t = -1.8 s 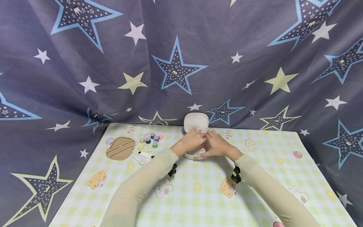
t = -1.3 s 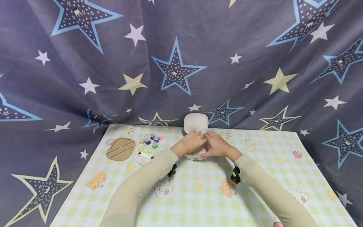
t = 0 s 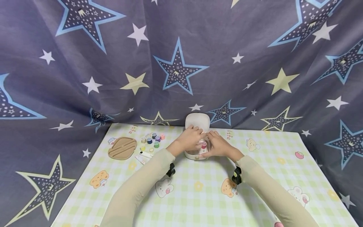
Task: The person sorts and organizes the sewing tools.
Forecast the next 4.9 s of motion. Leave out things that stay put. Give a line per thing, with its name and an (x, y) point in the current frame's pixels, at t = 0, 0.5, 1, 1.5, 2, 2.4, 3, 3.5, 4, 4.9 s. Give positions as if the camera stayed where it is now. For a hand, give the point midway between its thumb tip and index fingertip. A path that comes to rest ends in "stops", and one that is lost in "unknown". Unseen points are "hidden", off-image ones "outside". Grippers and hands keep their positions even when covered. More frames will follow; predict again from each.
green thread spool: (157, 144) hidden hidden hidden hidden hidden (156, 143) (156, 143) (156, 143) (168, 140)
left hand: (199, 140) (186, 131) (164, 131) (155, 139) (154, 141) (153, 142) (154, 142) (154, 143) (154, 142) (166, 137)

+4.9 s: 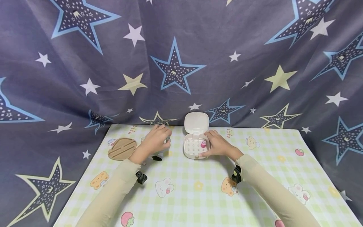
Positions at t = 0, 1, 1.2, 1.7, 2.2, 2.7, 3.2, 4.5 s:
green thread spool: (167, 140) (187, 134) (192, 134) (197, 135) hidden hidden hidden hidden
left hand: (165, 138) (185, 133) (188, 133) (195, 135) (198, 138) (197, 140) stops

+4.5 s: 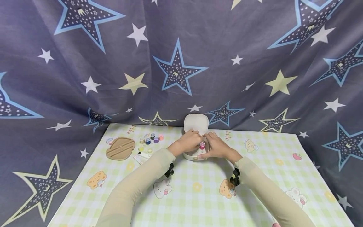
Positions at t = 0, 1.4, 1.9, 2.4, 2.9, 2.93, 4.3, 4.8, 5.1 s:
left hand: (196, 143) (196, 143) (194, 141) (185, 139) (170, 134) (169, 134) (138, 146) stops

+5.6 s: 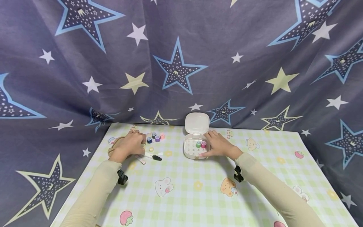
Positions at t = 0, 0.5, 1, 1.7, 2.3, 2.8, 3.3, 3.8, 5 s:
left hand: (138, 147) (140, 145) (148, 139) (170, 136) (186, 136) (187, 137) (189, 139) (189, 141) (190, 143)

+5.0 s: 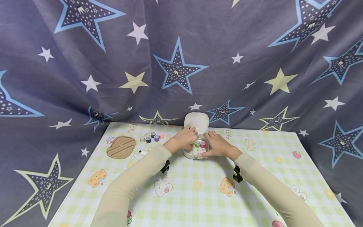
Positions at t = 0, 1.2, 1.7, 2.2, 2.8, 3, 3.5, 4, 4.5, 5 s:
left hand: (189, 142) (190, 141) (190, 141) (189, 139) (180, 136) (176, 136) (162, 134) (150, 133) (142, 136) (140, 137)

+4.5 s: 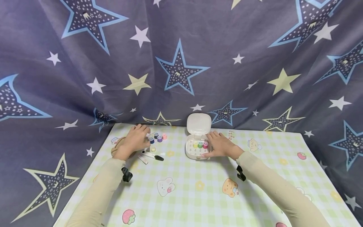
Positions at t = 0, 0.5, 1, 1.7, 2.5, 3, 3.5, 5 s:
left hand: (145, 136) (143, 137) (143, 137) (142, 137) (141, 134) (150, 132) (168, 132) (188, 140)

